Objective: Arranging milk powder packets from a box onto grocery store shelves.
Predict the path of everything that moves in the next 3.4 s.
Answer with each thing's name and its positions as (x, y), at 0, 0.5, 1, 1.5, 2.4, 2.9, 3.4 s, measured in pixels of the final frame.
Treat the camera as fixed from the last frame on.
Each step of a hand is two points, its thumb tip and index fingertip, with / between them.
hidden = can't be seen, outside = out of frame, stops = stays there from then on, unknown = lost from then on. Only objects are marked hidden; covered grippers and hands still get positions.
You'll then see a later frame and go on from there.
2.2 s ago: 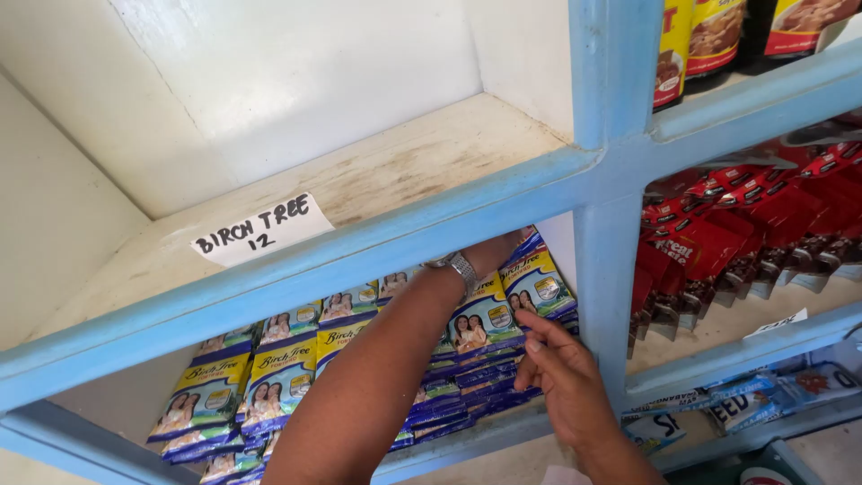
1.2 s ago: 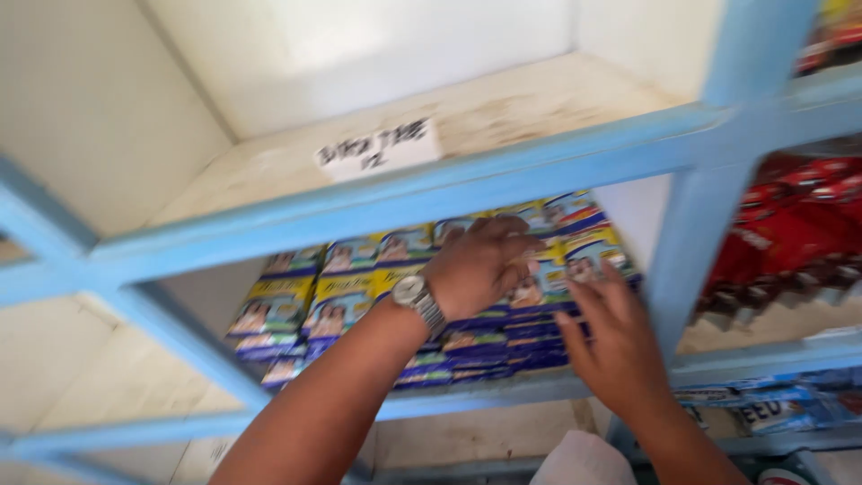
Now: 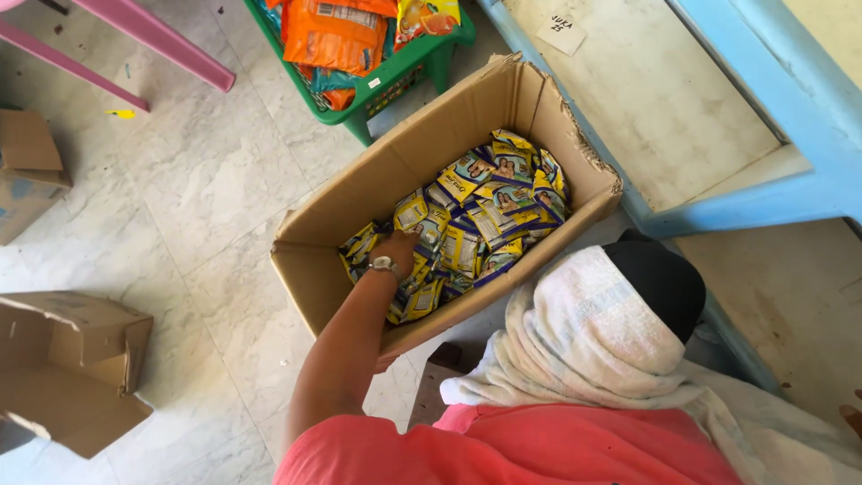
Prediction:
yellow Birch Tree twin milk packet: hidden (418, 249) (408, 257) (567, 296) outside outside outside
left hand: (411, 254)/(418, 236) (413, 253)/(413, 221) (406, 217)/(421, 201) (521, 308)/(551, 300) outside unknown

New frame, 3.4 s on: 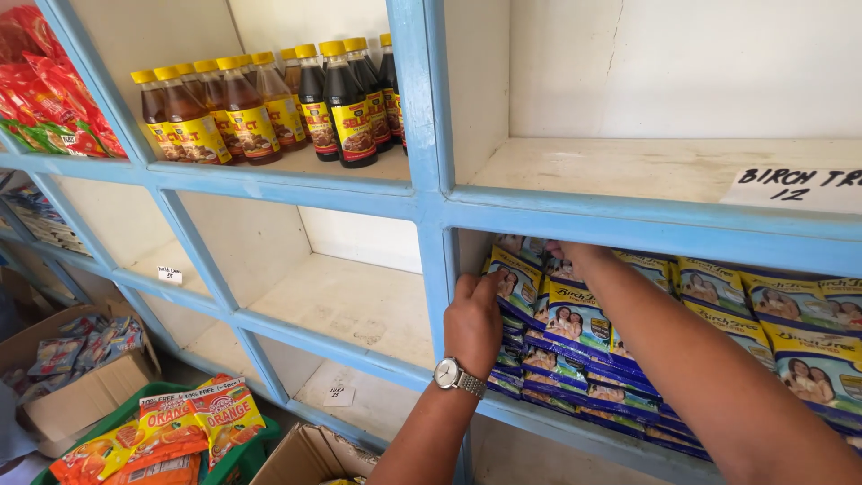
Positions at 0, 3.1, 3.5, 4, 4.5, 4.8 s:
yellow Birch Tree twin milk packet: (516, 269) hidden hidden (504, 286) stops
left hand: (489, 291)/(503, 269) outside outside outside outside outside
right hand: (552, 212)/(551, 216) outside outside outside outside outside

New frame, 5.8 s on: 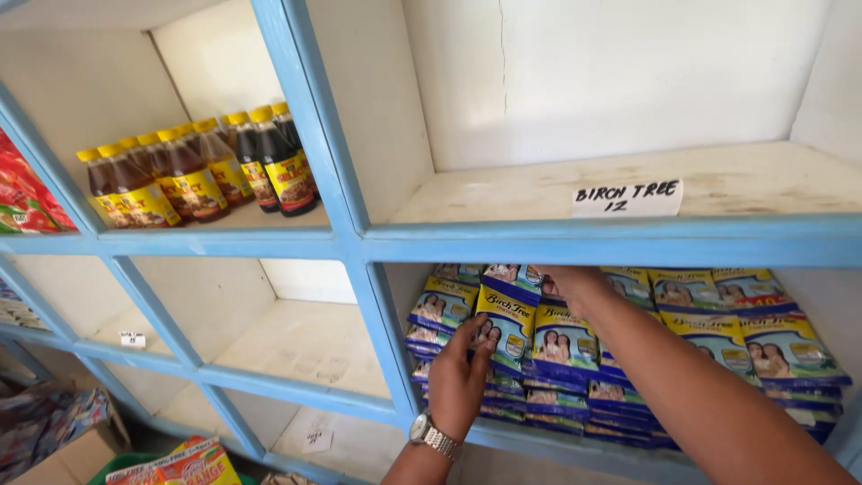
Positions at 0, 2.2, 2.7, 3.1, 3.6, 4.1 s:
left hand: (490, 343)/(481, 317) outside outside outside outside outside

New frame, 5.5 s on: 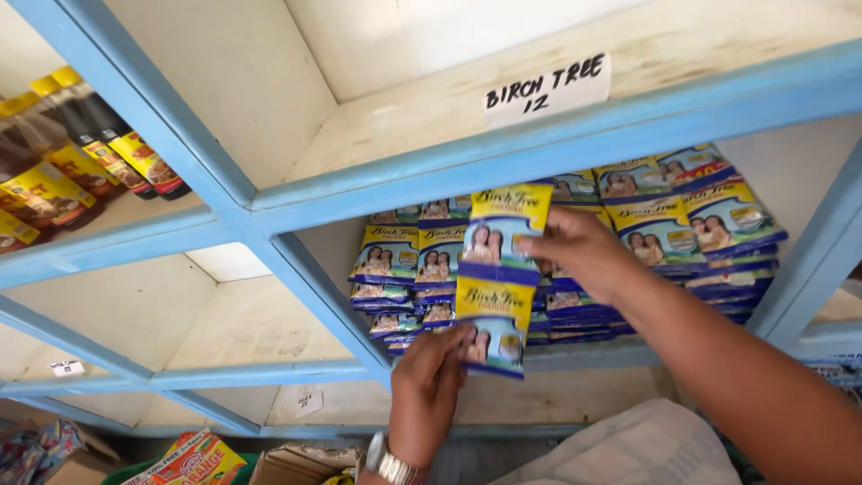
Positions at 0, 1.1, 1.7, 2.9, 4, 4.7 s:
yellow Birch Tree twin milk packet: (498, 278) (504, 222) (475, 230) stops
left hand: (457, 354)/(464, 327) (484, 265)/(493, 239) (490, 303)/(481, 257) outside outside outside
right hand: (524, 244)/(514, 230) (478, 195)/(479, 187) (527, 249)/(527, 179) outside outside outside

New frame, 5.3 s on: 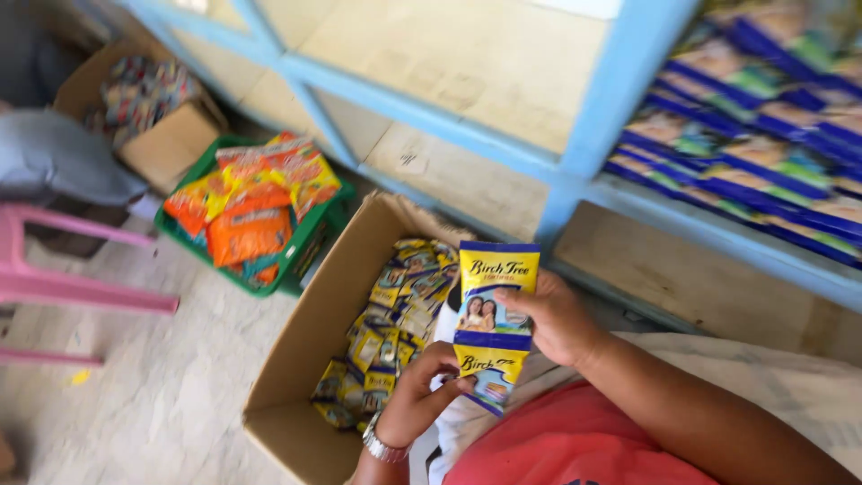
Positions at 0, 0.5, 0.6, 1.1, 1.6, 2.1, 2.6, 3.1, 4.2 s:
yellow Birch Tree twin milk packet: (493, 330) (573, 343) (613, 343) outside outside outside outside outside outside
left hand: (467, 387)/(462, 371) (533, 317)/(538, 293) (567, 309)/(574, 289) (769, 288)/(776, 245) outside outside outside outside outside
right hand: (497, 291)/(482, 278) (606, 343)/(609, 331) (649, 344)/(653, 333) outside outside outside outside outside outside

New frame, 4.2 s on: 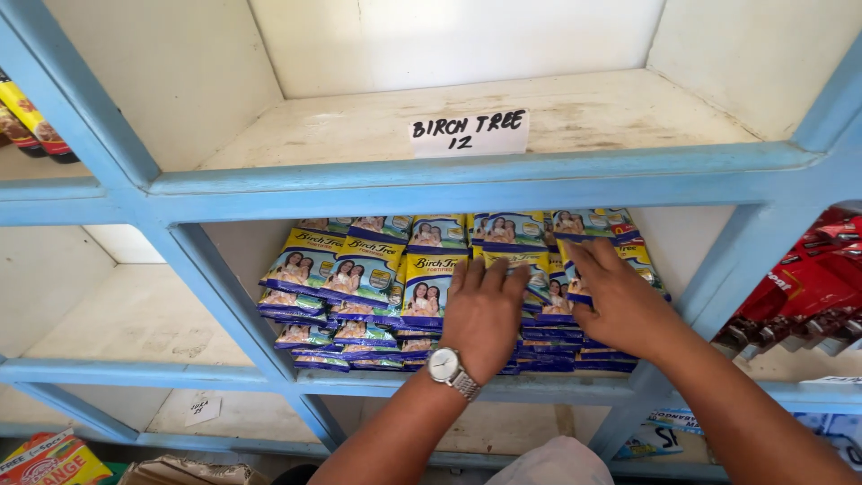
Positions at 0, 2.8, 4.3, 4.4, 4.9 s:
yellow Birch Tree twin milk packet: hidden hidden (340, 346) (372, 300) (429, 192)
left hand: (520, 293)/(524, 265) outside (332, 428)/(341, 381) (348, 380)/(345, 332) (408, 234)/(405, 203)
right hand: (579, 306)/(570, 242) (489, 465)/(470, 445) (362, 319)/(346, 299) (404, 273)/(390, 262) (453, 147)/(456, 134)

